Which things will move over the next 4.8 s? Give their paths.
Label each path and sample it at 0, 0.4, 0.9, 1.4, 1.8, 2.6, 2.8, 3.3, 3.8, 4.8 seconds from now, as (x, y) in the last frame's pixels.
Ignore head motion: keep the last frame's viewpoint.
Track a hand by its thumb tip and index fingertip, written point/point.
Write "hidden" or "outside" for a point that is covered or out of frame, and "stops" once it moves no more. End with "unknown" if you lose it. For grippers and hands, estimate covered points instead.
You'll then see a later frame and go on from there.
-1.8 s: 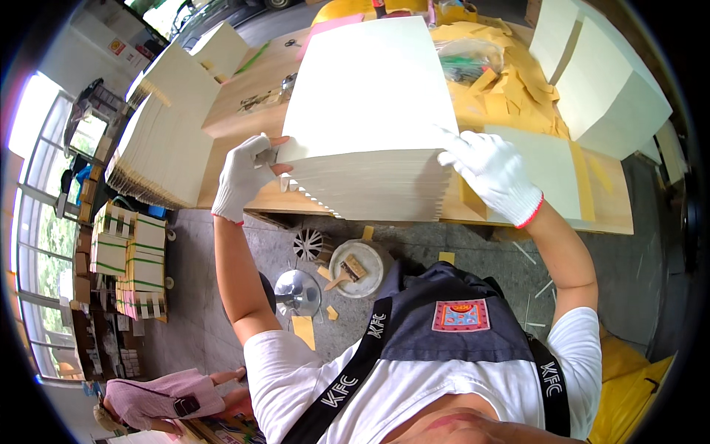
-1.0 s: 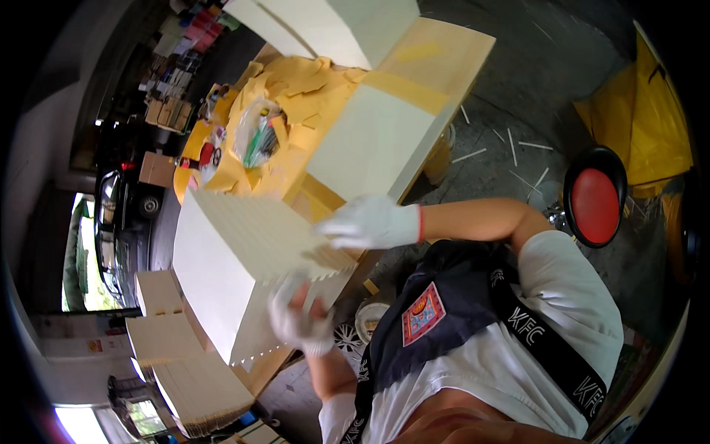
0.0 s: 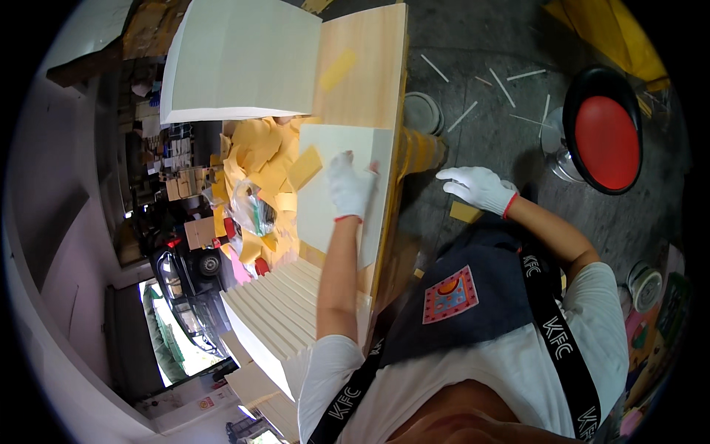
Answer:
batch of white paper sheets: (331, 194) (328, 193) (326, 192) (328, 192) (323, 198) (269, 275) (248, 289) (187, 310) (236, 349) (263, 349)
left hand: (363, 161)/(343, 152) (359, 170)/(349, 160) (358, 172)/(348, 163) (358, 172)/(347, 161) (365, 185)/(336, 168) (285, 296)/(276, 297) (259, 304)/(254, 303) (216, 310)/(183, 324) (245, 405)/(235, 401) (302, 386)/(295, 384)
right hand: (447, 188)/(441, 176) (443, 196)/(438, 185) (441, 199)/(435, 188) (435, 197)/(428, 185) (363, 164)/(345, 150) (377, 268)/(346, 243) (379, 266)/(346, 242) (273, 222)/(245, 196) (206, 348)/(201, 332) (290, 356)/(274, 357)

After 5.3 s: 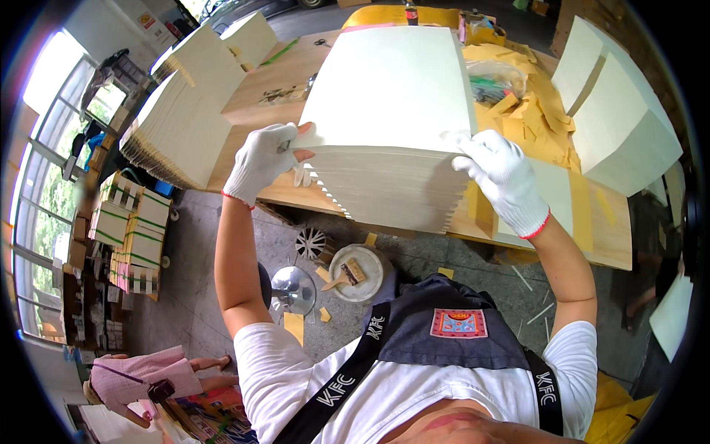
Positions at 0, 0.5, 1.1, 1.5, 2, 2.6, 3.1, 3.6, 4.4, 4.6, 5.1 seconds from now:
batch of white paper sheets: (390, 89) (386, 97) (400, 79) stops
batch of white paper sheets: (551, 194) (551, 194) (551, 194) (551, 194) (551, 194) (551, 194) (573, 211) (573, 212) (574, 211) (575, 211) (582, 216)
wide yellow paper strip: (581, 211) (581, 211) (581, 211) (581, 211) (582, 214) (562, 151) hidden hidden hidden hidden hidden
left hand: (310, 154)/(285, 149) (309, 152)/(312, 130) (341, 144)/(336, 110) (530, 252)/(548, 241) (556, 229)/(564, 226) (566, 227)/(567, 209) (550, 225)/(552, 212) (552, 225)/(554, 212) (553, 225)/(554, 212) (553, 226)/(552, 214) (551, 235)/(558, 227)
right hand: (470, 168)/(449, 140) (468, 162)/(461, 142) (471, 171)/(468, 136) (527, 270)/(528, 250) (543, 310)/(550, 298) (542, 313)/(549, 303) (539, 302)/(544, 293) (534, 301)/(539, 293) (541, 296)/(544, 286) (561, 281)/(562, 270) (582, 259)/(586, 254)

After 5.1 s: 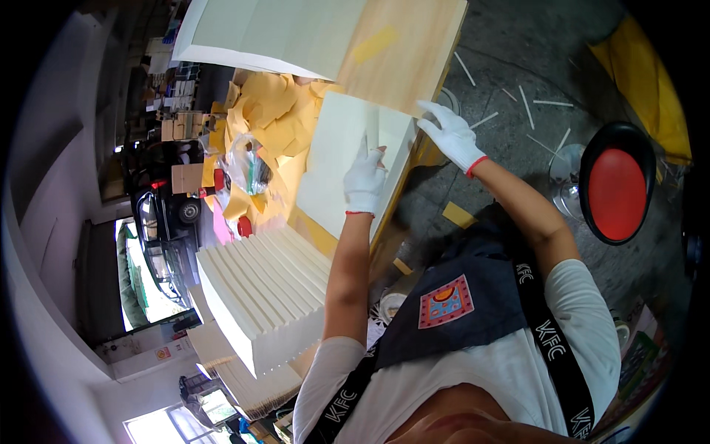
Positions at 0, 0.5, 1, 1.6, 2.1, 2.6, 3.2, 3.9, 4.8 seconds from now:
batch of white paper sheets: (338, 164) (336, 166) (339, 164) (330, 179) (263, 256) (244, 222) (233, 233) (197, 257) (229, 328)
left hand: (385, 164)/(379, 148) (386, 167)/(377, 151) (392, 170)/(374, 145) (369, 163)/(353, 150) (283, 262)/(280, 265) (282, 234)/(274, 235) (233, 268)/(220, 273) (217, 346)/(178, 346) (266, 364)/(250, 357)
right hand: (421, 124)/(422, 105) (432, 138)/(430, 122) (392, 143)/(383, 134) (375, 149)/(364, 130) (366, 256)/(341, 223) (377, 229)/(349, 204) (311, 241)/(283, 200) (250, 192)/(206, 199) (258, 333)/(237, 319)

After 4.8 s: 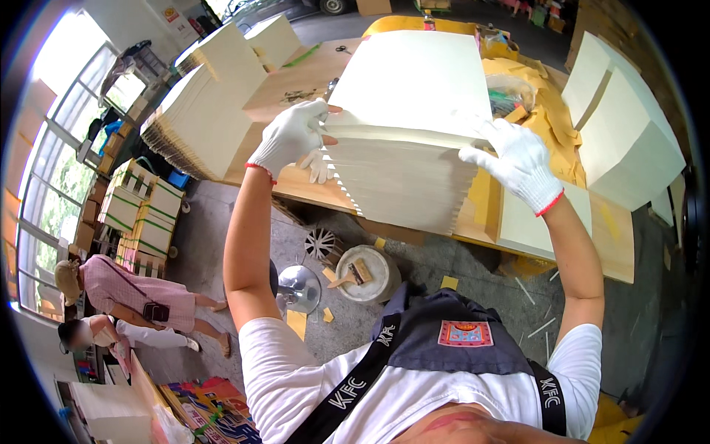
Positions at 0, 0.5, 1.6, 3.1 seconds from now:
batch of white paper sheets: (410, 87) (414, 86) (428, 83) (428, 83)
batch of white paper sheets: (532, 222) (532, 222) (532, 222) (551, 215)
left hand: (337, 144)/(333, 115) (331, 141)/(330, 119) (349, 165)/(345, 138) (551, 248)/(561, 234)
right hand: (465, 153)/(464, 115) (476, 159)/(468, 125) (478, 193)/(487, 154) (558, 301)/(560, 293)

